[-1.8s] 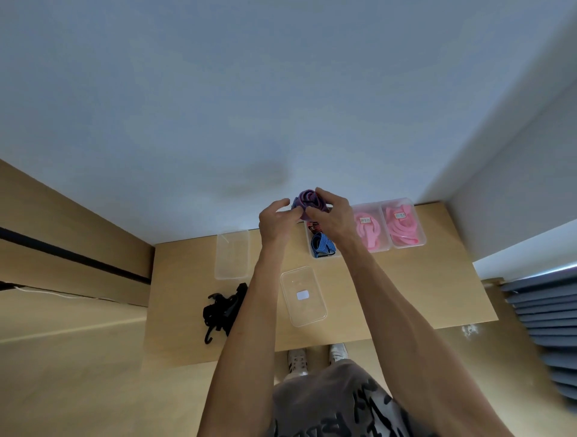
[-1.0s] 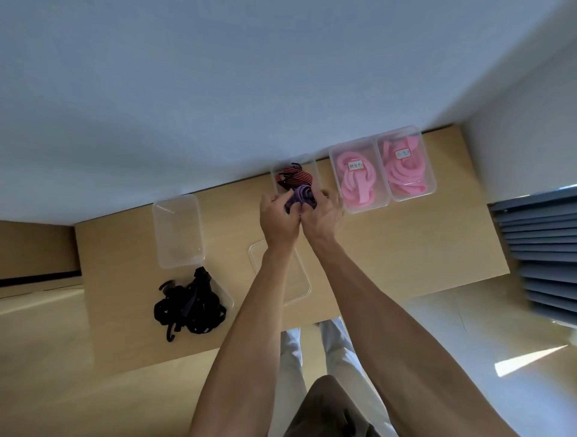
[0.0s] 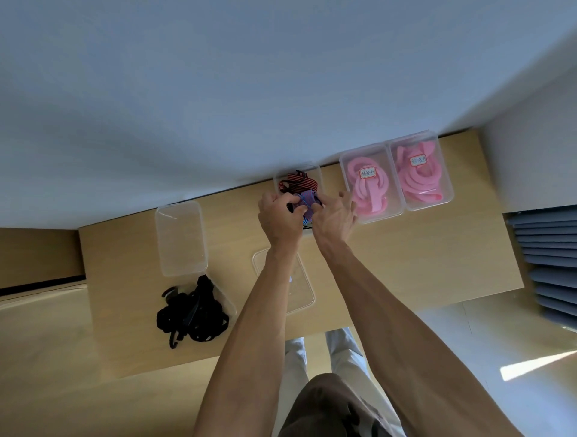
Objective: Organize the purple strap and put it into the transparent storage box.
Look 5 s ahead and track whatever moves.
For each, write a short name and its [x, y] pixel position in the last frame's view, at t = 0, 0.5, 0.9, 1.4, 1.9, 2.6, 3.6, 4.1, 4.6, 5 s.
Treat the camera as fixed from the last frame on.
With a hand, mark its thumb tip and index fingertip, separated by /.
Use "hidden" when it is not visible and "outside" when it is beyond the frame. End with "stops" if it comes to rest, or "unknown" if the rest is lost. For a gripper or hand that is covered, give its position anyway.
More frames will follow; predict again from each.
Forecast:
clear lid with label: [286, 280] [286, 280] [286, 280] [286, 280] [286, 280] [284, 281] [273, 237] [294, 247] [306, 254] [316, 232]
left hand: [304, 207]/[298, 200] [301, 203]/[300, 196] [300, 200]/[297, 202] [278, 206]/[282, 199] [274, 216]/[278, 200] [270, 276]/[266, 275] [280, 241]/[284, 247] [278, 247]/[280, 245] [276, 237]/[269, 214] [271, 234]/[277, 242]
right hand: [319, 208]/[316, 198] [324, 206]/[320, 203] [318, 201]/[319, 195] [313, 203]/[312, 202] [312, 205]/[315, 200] [312, 282]/[307, 270] [272, 274]/[272, 263] [327, 254]/[323, 237] [328, 242]/[312, 227] [335, 231]/[354, 202]

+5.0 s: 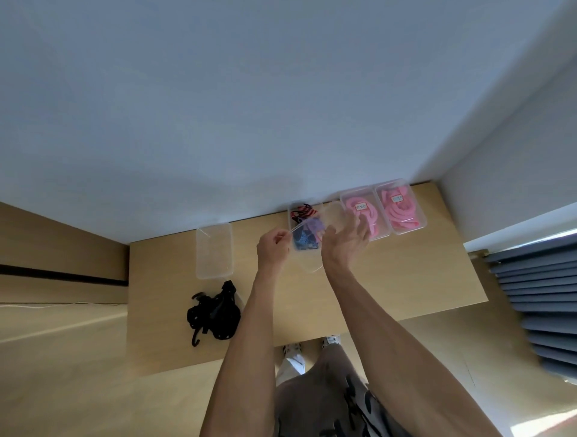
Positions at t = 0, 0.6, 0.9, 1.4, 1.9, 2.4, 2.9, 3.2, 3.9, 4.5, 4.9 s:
clear lid with label: [319, 236] [314, 232] [310, 231] [307, 222] [309, 227] stops
left hand: [288, 236]/[292, 240] [296, 260]/[295, 259] [284, 243]/[284, 243] [286, 229]/[293, 233] [289, 233]/[294, 233] [293, 233]/[295, 234] [292, 255]/[297, 250] [293, 255]/[296, 251] [289, 213]/[292, 209] stops
right hand: [333, 232]/[345, 214] [332, 240]/[336, 233] [336, 237]/[331, 228] [329, 229]/[326, 220] [330, 233]/[328, 224] [332, 232]/[326, 226] [332, 251]/[327, 249] [332, 251]/[329, 247] [326, 211]/[323, 211] [329, 212]/[324, 209] [328, 212]/[327, 208]

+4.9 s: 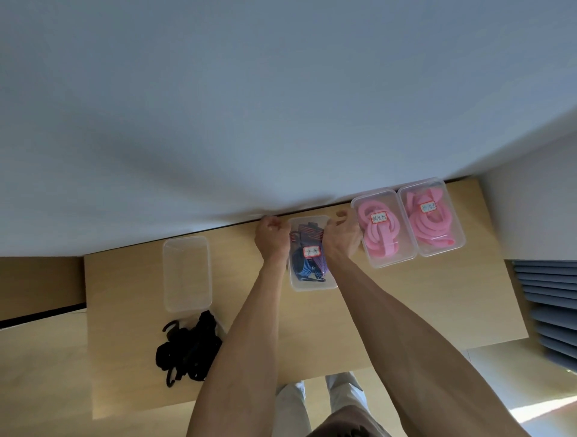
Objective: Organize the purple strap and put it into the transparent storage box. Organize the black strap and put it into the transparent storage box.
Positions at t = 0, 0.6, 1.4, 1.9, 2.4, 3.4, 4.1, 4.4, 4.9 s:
purple strap: [318, 254] [318, 254] [319, 245] [325, 244] [332, 243] [343, 234] stops
clear lid with label: [312, 252] [316, 252] [315, 248] [315, 246] [324, 243] [334, 233] [340, 232] stops
clear storage box with colored straps: [312, 253] [312, 253] [315, 251] [315, 248] [325, 246] [334, 235] [340, 233] stops
empty clear storage box: [188, 274] [188, 274] [188, 274] [188, 274] [188, 274] [188, 274] [189, 271] [200, 264] [250, 247]
left hand: [288, 224]/[285, 224] [288, 228]/[290, 231] [300, 236]/[297, 244] [287, 227]/[291, 224] [306, 261]/[308, 256] [318, 255]/[312, 245] [177, 303]/[173, 295] [166, 294]/[169, 287] [220, 282]/[225, 281]
right hand: [335, 224]/[333, 217] [322, 259]/[328, 248] [327, 250]/[327, 243] [326, 245]/[329, 231] [333, 274]/[342, 241] [345, 269]/[342, 241] [229, 298]/[229, 289] [209, 292]/[218, 281] [260, 288]/[263, 265]

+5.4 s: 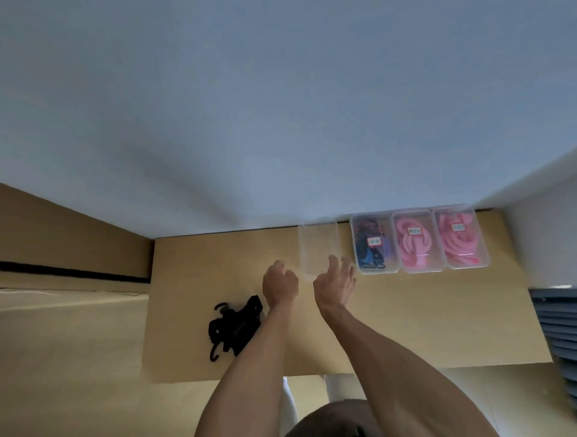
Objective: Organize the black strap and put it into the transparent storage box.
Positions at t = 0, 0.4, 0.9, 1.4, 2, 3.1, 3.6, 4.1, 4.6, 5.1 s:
black strap with hooks: [246, 325] [245, 324] [235, 327] [231, 325] [184, 348] [283, 296] [287, 278] [257, 279] [259, 248] [316, 253]
black strap with hooks: hidden [229, 321] [220, 336] [212, 329] [167, 361] stops
left hand: [284, 276]/[288, 271] [218, 330]/[212, 320] [223, 353]/[217, 351] [214, 348]/[213, 350] [172, 293]/[188, 280] [230, 212]/[236, 191] [232, 145]/[247, 176] [221, 121]/[241, 168] [285, 212]/[286, 193] [259, 150]/[271, 161]
right hand: [329, 280]/[329, 261] [265, 311]/[259, 299] [242, 331]/[245, 316] [242, 344]/[246, 324] [186, 300]/[188, 300] [268, 224]/[267, 240] [274, 208]/[262, 208] [247, 217]/[249, 210] [310, 156]/[316, 147] [289, 180]/[251, 164]

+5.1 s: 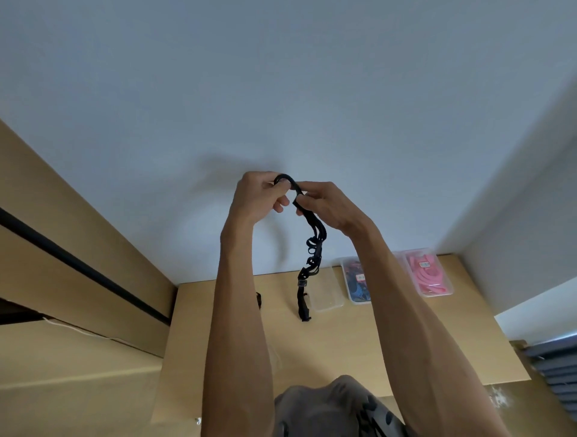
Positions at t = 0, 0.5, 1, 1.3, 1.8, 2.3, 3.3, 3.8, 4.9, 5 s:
black strap with hooks: [316, 235] [305, 223] [321, 244] [322, 235] [299, 218] [289, 213] [283, 206] [286, 205] stops
left hand: [287, 184]/[292, 189] [263, 186]/[270, 181] [280, 198]/[284, 194] [287, 193]/[292, 189] [284, 200]/[282, 187] [280, 194]/[284, 188] [273, 193]/[270, 177] [272, 188]/[275, 178] [270, 175]/[275, 192] [273, 180]/[276, 185]
right hand: [301, 198]/[283, 190] [303, 187]/[300, 191] [305, 220]/[307, 218] [307, 206]/[309, 206] [294, 187]/[293, 193] [294, 197]/[291, 196] [292, 192]/[291, 176] [294, 192]/[287, 183] [288, 197]/[280, 180] [289, 195]/[283, 176]

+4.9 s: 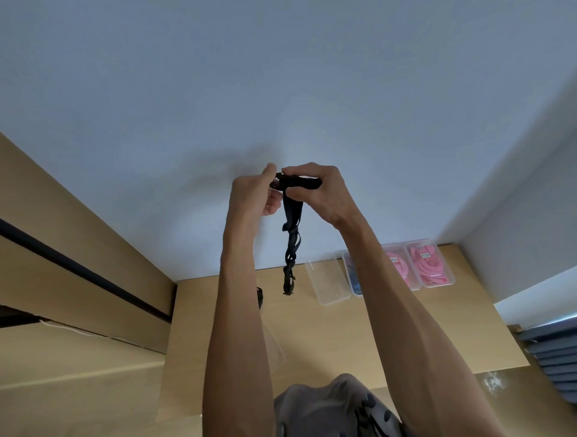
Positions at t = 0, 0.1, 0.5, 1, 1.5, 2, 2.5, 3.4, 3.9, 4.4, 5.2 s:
black strap with hooks: [293, 198] [293, 198] [299, 183] [302, 189] [298, 194] [300, 189] [299, 197] [302, 185] [295, 189] [300, 183] [295, 181]
left hand: [272, 169]/[278, 187] [277, 174]/[280, 180] [278, 176]/[283, 160] [266, 158]/[283, 180] [281, 185]/[271, 172] [285, 185]/[286, 182] [279, 183]/[280, 173] [282, 176]/[284, 183] [277, 180]/[275, 160] [272, 165]/[282, 189] [281, 188]/[282, 168]
right hand: [292, 192]/[284, 174] [293, 190]/[287, 170] [293, 181]/[291, 176] [302, 175]/[303, 176] [299, 191]/[300, 185] [299, 173]/[300, 178] [286, 185]/[288, 187] [293, 191]/[303, 177] [297, 179]/[295, 172] [300, 180]/[304, 172] [302, 179]/[294, 177]

